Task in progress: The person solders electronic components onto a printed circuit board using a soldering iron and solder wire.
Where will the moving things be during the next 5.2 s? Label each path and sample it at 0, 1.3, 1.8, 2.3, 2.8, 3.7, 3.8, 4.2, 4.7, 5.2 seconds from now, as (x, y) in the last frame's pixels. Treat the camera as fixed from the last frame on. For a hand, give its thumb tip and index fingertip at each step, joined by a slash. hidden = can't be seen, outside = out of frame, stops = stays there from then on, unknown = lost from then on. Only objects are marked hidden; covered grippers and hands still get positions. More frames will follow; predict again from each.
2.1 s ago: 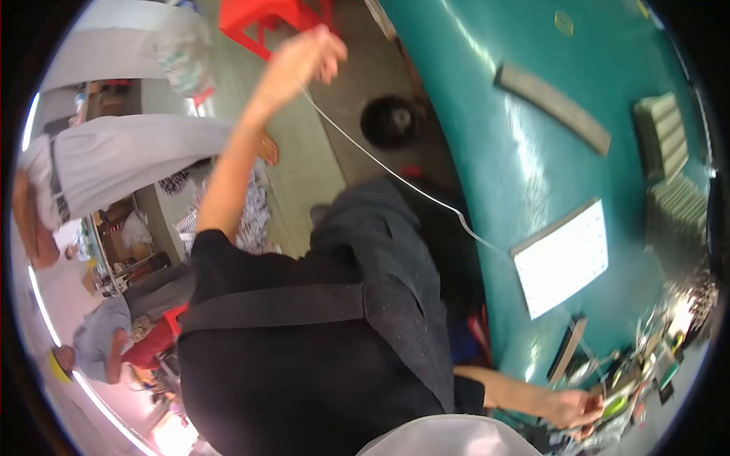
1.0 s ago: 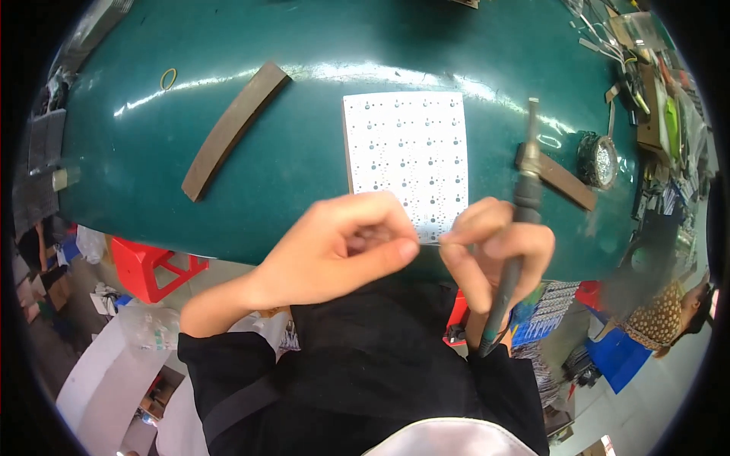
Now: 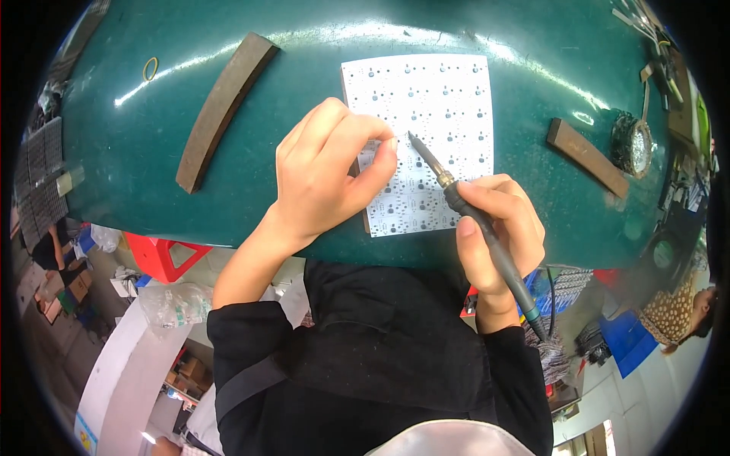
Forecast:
soldering iron: (477, 223) (470, 253) (472, 248) (612, 227) (478, 257) (472, 249) (471, 251) (598, 232) (479, 269) (475, 266)
thin solder wire: (401, 138) (408, 162) (403, 153) (397, 143) (407, 152) (410, 147) (409, 149) (406, 148) (409, 172) (410, 175)
left hand: (377, 138)/(383, 135) (394, 165)/(392, 165) (387, 156)/(383, 155) (381, 151)/(377, 141) (390, 161)/(389, 158) (390, 160)/(391, 156) (389, 159)/(391, 155) (387, 161)/(386, 159) (392, 179)/(390, 178) (397, 178)/(398, 176)
right hand: (460, 216)/(467, 186) (453, 245)/(462, 217) (454, 237)/(464, 213) (614, 199)/(632, 192) (465, 237)/(474, 222) (458, 230)/(468, 213) (453, 228)/(462, 211) (597, 189)/(612, 179) (469, 252)/(477, 237) (460, 244)/(467, 229)

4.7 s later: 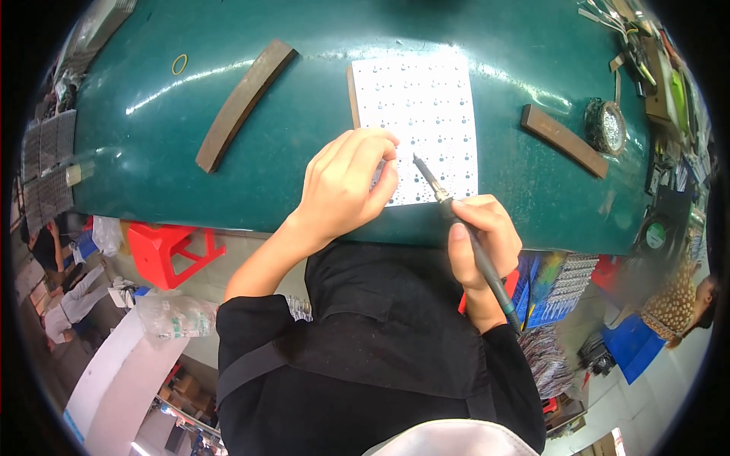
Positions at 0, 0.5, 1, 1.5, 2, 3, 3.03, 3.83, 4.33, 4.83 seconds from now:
soldering iron: (469, 235) (465, 234) (468, 254) (464, 258) (463, 269) (593, 194) (596, 194) (492, 194) (510, 185) (481, 163)
thin solder wire: (403, 154) (404, 156) (404, 176) (404, 181) (405, 192) (351, 73) (356, 66) (414, 45) (414, 32) (402, 79)
left hand: (388, 161)/(387, 157) (393, 161)/(393, 156) (391, 176)/(389, 170) (398, 183)/(397, 176) (396, 194)/(393, 188) (336, 86)/(333, 77) (348, 77)/(344, 68) (398, 61)/(395, 55) (402, 36)/(400, 35) (390, 79)/(387, 74)
right hand: (459, 221)/(464, 205) (450, 215)/(455, 199) (452, 236)/(456, 220) (446, 239)/(451, 225) (447, 251)/(453, 235) (598, 168)/(609, 158) (597, 168)/(609, 157) (475, 178)/(481, 174) (494, 169)/(494, 157) (466, 151)/(476, 131)

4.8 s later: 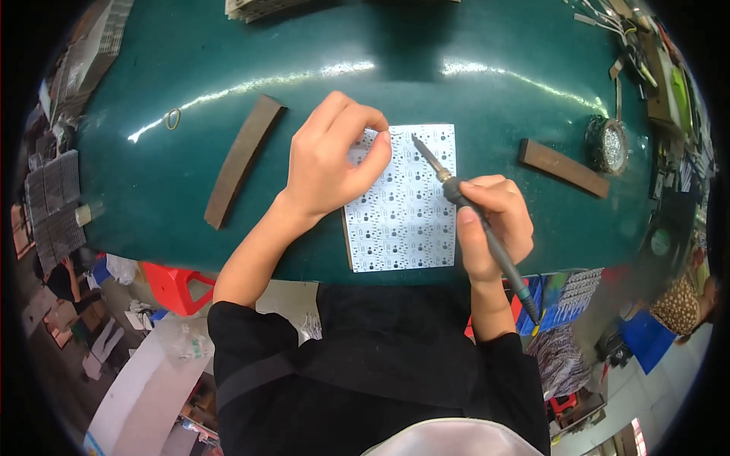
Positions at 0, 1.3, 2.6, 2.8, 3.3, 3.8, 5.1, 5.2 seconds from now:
soldering iron: (476, 217) (466, 232) (465, 269) (464, 272) (462, 275) (597, 221) (470, 279) (469, 283)
thin solder wire: (395, 131) (406, 151) (408, 179) (407, 187) (410, 192) (403, 173) (406, 192) (409, 207)
left hand: (382, 132)/(379, 129) (393, 153)/(390, 151) (390, 181)/(390, 179) (395, 188)/(394, 183) (401, 196)/(398, 193) (392, 180)/(394, 168) (396, 198)/(394, 192) (396, 210)/(396, 205)
right hand: (461, 204)/(471, 184) (450, 219)/(459, 200) (451, 252)/(459, 237) (450, 256)/(458, 242) (447, 258)/(456, 245) (601, 193)/(613, 186) (459, 264)/(467, 252) (456, 270)/(464, 258)

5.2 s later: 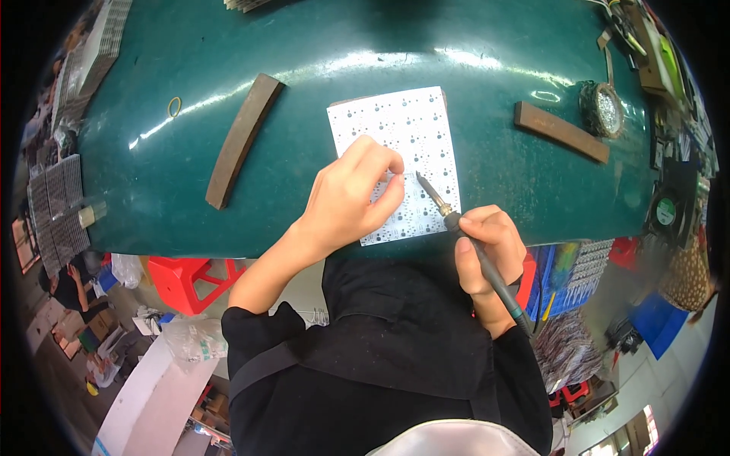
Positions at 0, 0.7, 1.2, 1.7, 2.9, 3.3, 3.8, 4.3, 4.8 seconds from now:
soldering iron: (474, 246) (474, 257) (472, 263) (476, 278) (471, 293) (590, 200) (474, 294) (471, 298) (459, 285)
thin solder wire: (408, 173) (411, 180) (414, 193) (414, 209) (420, 228) (408, 219) (418, 224) (415, 221) (412, 214)
left hand: (396, 177)/(394, 171) (399, 187)/(399, 180) (404, 196)/(404, 191) (404, 213)/(402, 205) (410, 229)/(409, 225) (395, 223)/(397, 215) (406, 226)/(404, 223) (404, 224)/(401, 218) (404, 221)/(401, 214)
right hand: (460, 234)/(468, 220) (460, 247)/(467, 233) (458, 252)/(463, 237) (460, 268)/(466, 254) (458, 283)/(465, 271) (587, 174)/(601, 163) (464, 282)/(471, 273) (458, 280)/(466, 273) (447, 267)/(454, 261)

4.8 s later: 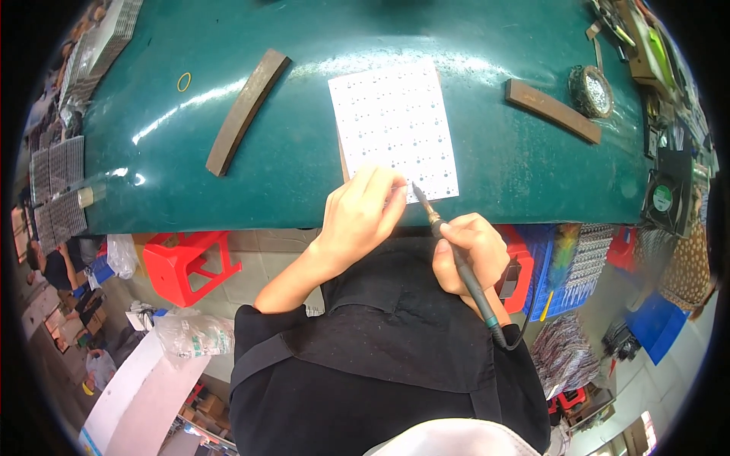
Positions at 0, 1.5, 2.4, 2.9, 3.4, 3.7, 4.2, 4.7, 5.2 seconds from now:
soldering iron: (456, 253) (500, 130) (489, 142) (490, 150) (489, 159) (492, 170) (491, 175) (492, 187) (492, 189)
thin solder wire: (408, 185) (410, 63) (416, 81) (417, 88) (419, 96) (421, 107) (423, 112) (423, 123) (425, 124)
left hand: (400, 192)/(397, 184) (401, 71)/(392, 62) (407, 86)/(402, 78) (407, 96)/(403, 86) (410, 101)/(406, 94) (411, 112)/(408, 102) (416, 117)/(411, 112) (416, 129)/(413, 121) (417, 129)/(414, 121)
right hand: (444, 236)/(450, 227) (481, 115)/(490, 98) (463, 125)/(471, 110) (467, 132)/(473, 117) (466, 142)/(474, 126) (471, 152)/(479, 135) (469, 157)/(476, 142) (470, 168)/(478, 155) (472, 169)/(480, 156)

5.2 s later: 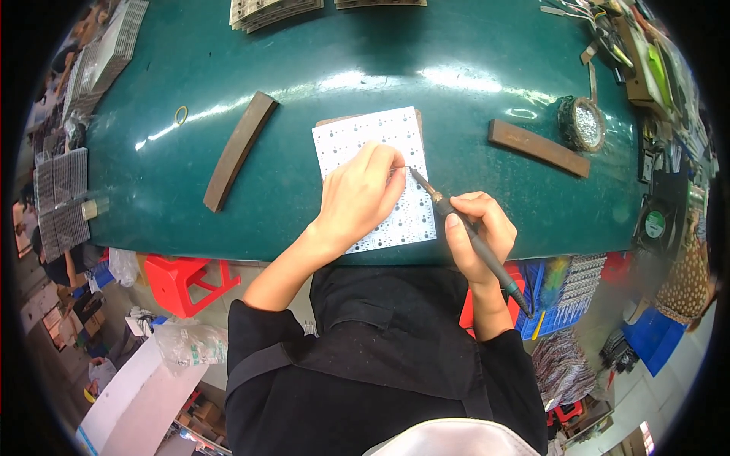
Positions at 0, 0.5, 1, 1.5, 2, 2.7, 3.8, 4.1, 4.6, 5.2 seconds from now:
soldering iron: (468, 234) (572, 210) (469, 230) (467, 220) (559, 218) (466, 228) (560, 218) (496, 218) (492, 201) (595, 193)
thin solder wire: (406, 168) (405, 168) (403, 170) (404, 159) (400, 162) (404, 169) (406, 197) (404, 201) (405, 201) (410, 197)
left hand: (398, 172)/(395, 166) (394, 173)/(391, 164) (397, 175)/(392, 168) (396, 168)/(391, 161) (394, 167)/(391, 159) (396, 176)/(392, 167) (386, 209)/(399, 202) (386, 213)/(397, 209) (386, 215)/(397, 210) (389, 211)/(403, 204)
right hand: (449, 214)/(457, 201) (567, 179)/(579, 172) (449, 214)/(457, 204) (448, 206)/(457, 193) (552, 186)/(561, 179) (450, 214)/(458, 203) (550, 210)/(557, 188) (473, 215)/(467, 197) (473, 204)/(461, 188) (582, 163)/(591, 150)

